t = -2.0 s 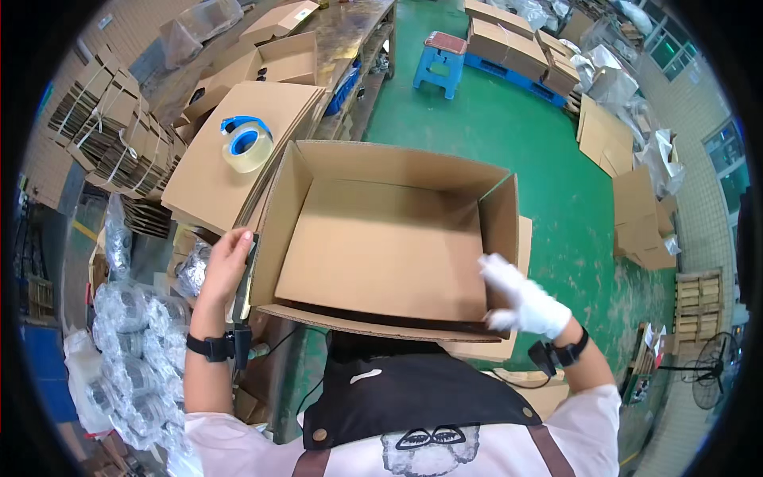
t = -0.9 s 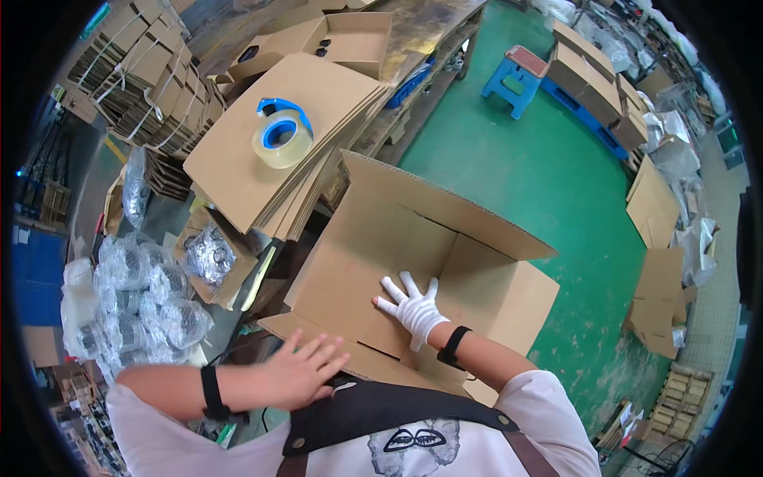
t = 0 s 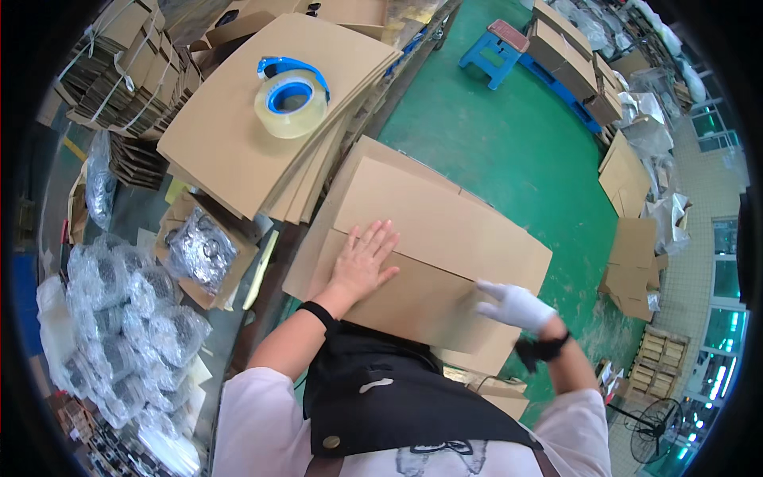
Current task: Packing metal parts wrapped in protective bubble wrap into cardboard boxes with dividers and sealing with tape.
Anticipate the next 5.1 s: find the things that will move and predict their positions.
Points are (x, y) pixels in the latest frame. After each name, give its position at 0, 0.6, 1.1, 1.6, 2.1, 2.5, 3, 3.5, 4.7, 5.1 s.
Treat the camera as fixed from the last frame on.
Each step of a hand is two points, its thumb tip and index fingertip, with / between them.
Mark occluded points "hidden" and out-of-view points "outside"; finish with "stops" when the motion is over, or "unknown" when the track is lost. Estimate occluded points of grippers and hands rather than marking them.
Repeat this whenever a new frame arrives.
cardboard box: (417, 262) (417, 267) (420, 263) (413, 262) (413, 262) (403, 258) (410, 255) (427, 268) (431, 264) (404, 251)
blue tape dispenser: (291, 99) (306, 94) (438, 260) (438, 274) (381, 249) (358, 242) (375, 242) (497, 294) (283, 100) hidden
left hand: (395, 271)/(395, 233) (399, 276)/(401, 246) (388, 281)/(394, 250) (407, 244)/(417, 254) (335, 232)/(336, 231) (336, 225)/(334, 226) (358, 212)/(366, 234) (438, 256)/(430, 227) (307, 139)/(286, 125) (398, 165)/(386, 163)
right hand: (481, 313)/(480, 280) (316, 92)/(330, 75) (464, 275)/(453, 247) (458, 283)/(453, 257) (405, 260)/(404, 235) (382, 256)/(385, 232) (385, 259)/(400, 257) (511, 300)/(513, 302) (523, 312)/(526, 299) (469, 330)/(460, 325)

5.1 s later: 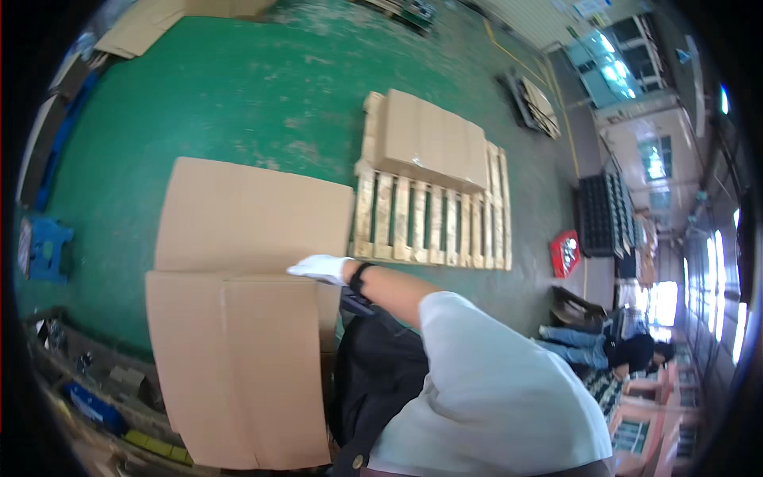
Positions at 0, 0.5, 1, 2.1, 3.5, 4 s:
cardboard box: (238, 367) (236, 374) (292, 375) (498, 286) (540, 200) (520, 172)
left hand: (175, 403)/(179, 402) (192, 454)/(201, 442) (186, 436)/(191, 417) unknown
right hand: (291, 274)/(291, 272) (286, 283)/(299, 286) (355, 303)/(349, 309) (548, 264)/(536, 273) (563, 180)/(558, 182) (535, 141)/(531, 144)

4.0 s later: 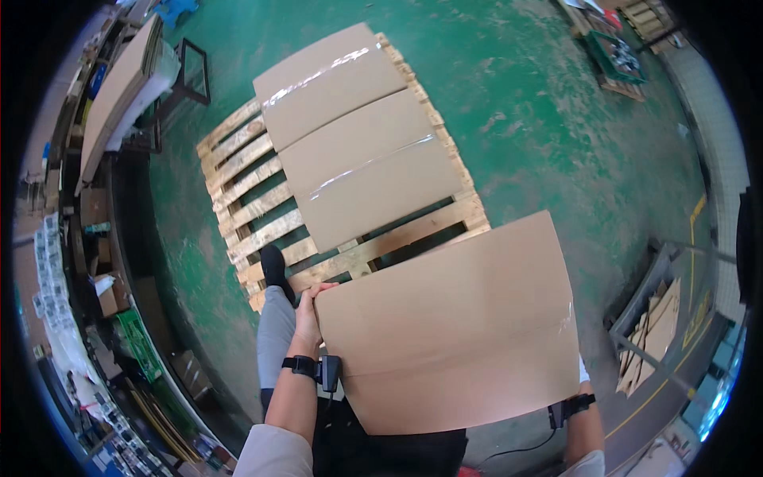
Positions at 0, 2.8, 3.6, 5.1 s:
cardboard box: (447, 334) (489, 180) stops
left hand: (316, 285)/(332, 286) (161, 382)/(166, 383) (90, 178)/(92, 178) unknown
right hand: (560, 342)/(550, 337) (206, 321)/(222, 314) (155, 93)/(167, 92) unknown

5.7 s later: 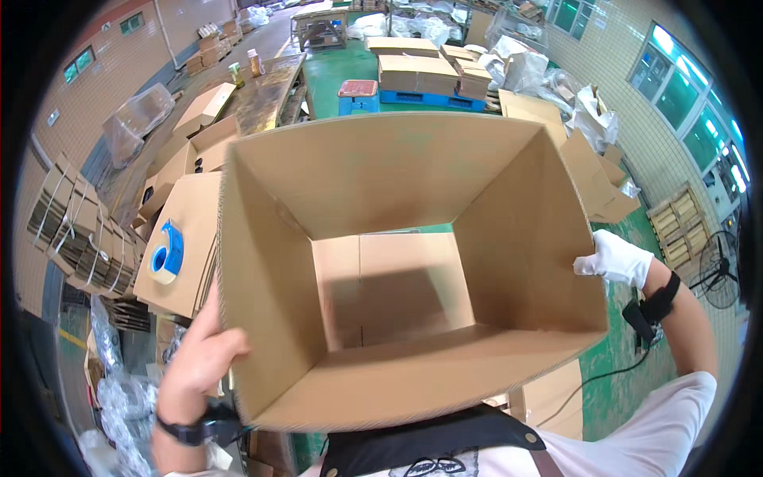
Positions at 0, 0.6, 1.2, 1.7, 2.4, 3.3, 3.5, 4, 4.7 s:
blue tape dispenser: (166, 253) (166, 253) (166, 253) (166, 253) (166, 253) (383, 249) (385, 265) (375, 272) (276, 275)
cardboard box: (405, 274) (374, 300) (369, 301) (367, 287) (342, 317) (351, 282) (357, 289) (358, 281) (360, 289)
left hand: (246, 345)/(238, 270) (386, 362)/(411, 333) (318, 403)/(336, 343) (303, 279)/(290, 255) (289, 283)/(286, 269) (292, 275)/(283, 263) (290, 281)/(272, 270) (346, 263)/(352, 269) (275, 261)/(267, 258)
right hand: (579, 270)/(575, 254) (436, 354)/(421, 310) (446, 276)/(432, 252) (460, 283)/(443, 269) (163, 296)/(176, 288) (430, 274)/(401, 205) (413, 270)/(399, 236) (401, 278)/(379, 242) (298, 285)/(291, 256)

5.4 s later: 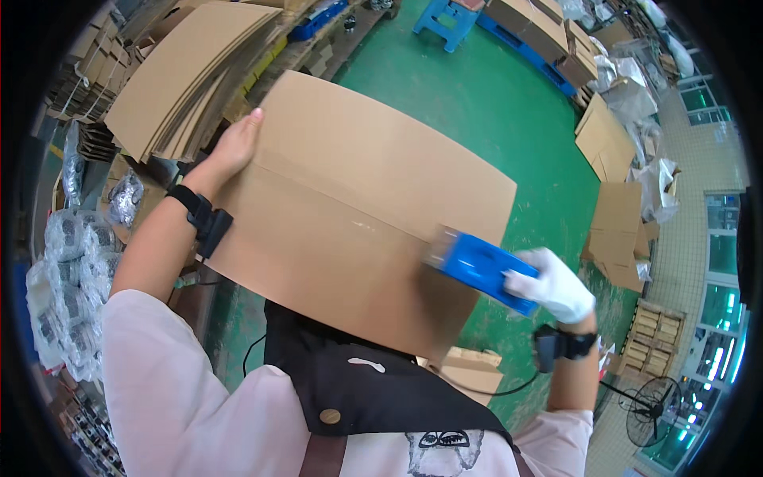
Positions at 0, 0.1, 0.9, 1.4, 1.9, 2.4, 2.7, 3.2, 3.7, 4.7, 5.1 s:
blue tape dispenser: (483, 268) (530, 294) (513, 274) (497, 375) (309, 283) (125, 241) (107, 221) (106, 176) (110, 182) stops
cardboard box: (358, 215) (371, 215) (360, 198) (363, 245) (351, 189) stops
cardboard grid divider: hidden hidden hidden hidden hidden hidden hidden hidden hidden (120, 164) (52, 172)
flat cardboard sheet: (185, 69) (185, 69) (185, 69) (185, 69) (185, 69) (185, 69) (185, 69) (185, 69) (217, 76) (192, 80) (187, 73)
left hand: (264, 109)/(269, 118) (269, 106)/(270, 113) (194, 112)/(231, 117) (237, 255)/(244, 209) (248, 358)/(252, 316) (128, 265)/(130, 246) (109, 241)/(110, 226) (111, 196)/(102, 183) (102, 133)/(107, 136) (108, 139)/(107, 152) (37, 188)/(38, 186)
right hand: (502, 279)/(500, 285) (547, 308)/(546, 310) (500, 272)/(509, 282) (500, 379)/(483, 381) (297, 352)/(312, 320) (148, 266)/(141, 260) (117, 186)/(118, 181) (167, 113)/(173, 84) (235, 82)/(256, 88) (193, 135)/(203, 148) (175, 152)/(173, 117)

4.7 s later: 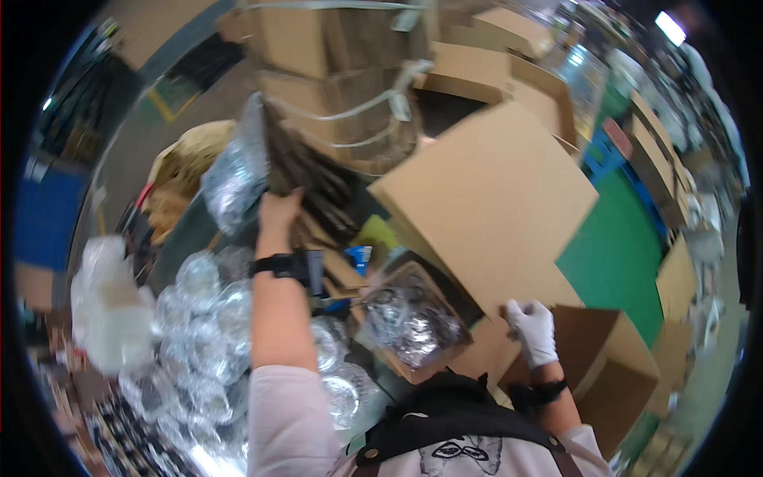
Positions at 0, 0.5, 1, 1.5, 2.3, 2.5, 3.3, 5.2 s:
cardboard grid divider: (312, 233) (219, 227) (223, 332) (495, 372) (691, 429) (677, 409) (600, 385) (561, 400)
flat cardboard sheet: (489, 209) (490, 199) (685, 247) (608, 419) (637, 450) (637, 450) hidden hidden
left hand: (303, 190)/(283, 199) (181, 252)/(174, 234) (240, 406)/(203, 387) (520, 452)/(504, 429) (655, 430)/(685, 411) (640, 426)/(665, 379) (576, 345)/(583, 327) (302, 413)/(295, 399)
right hand: (510, 300)/(513, 315) (479, 304)/(495, 269) (702, 386)/(710, 367) (642, 470)/(641, 463) (690, 433)/(704, 402) (681, 408)/(687, 390) (616, 415)/(615, 412) (364, 412)/(368, 396)

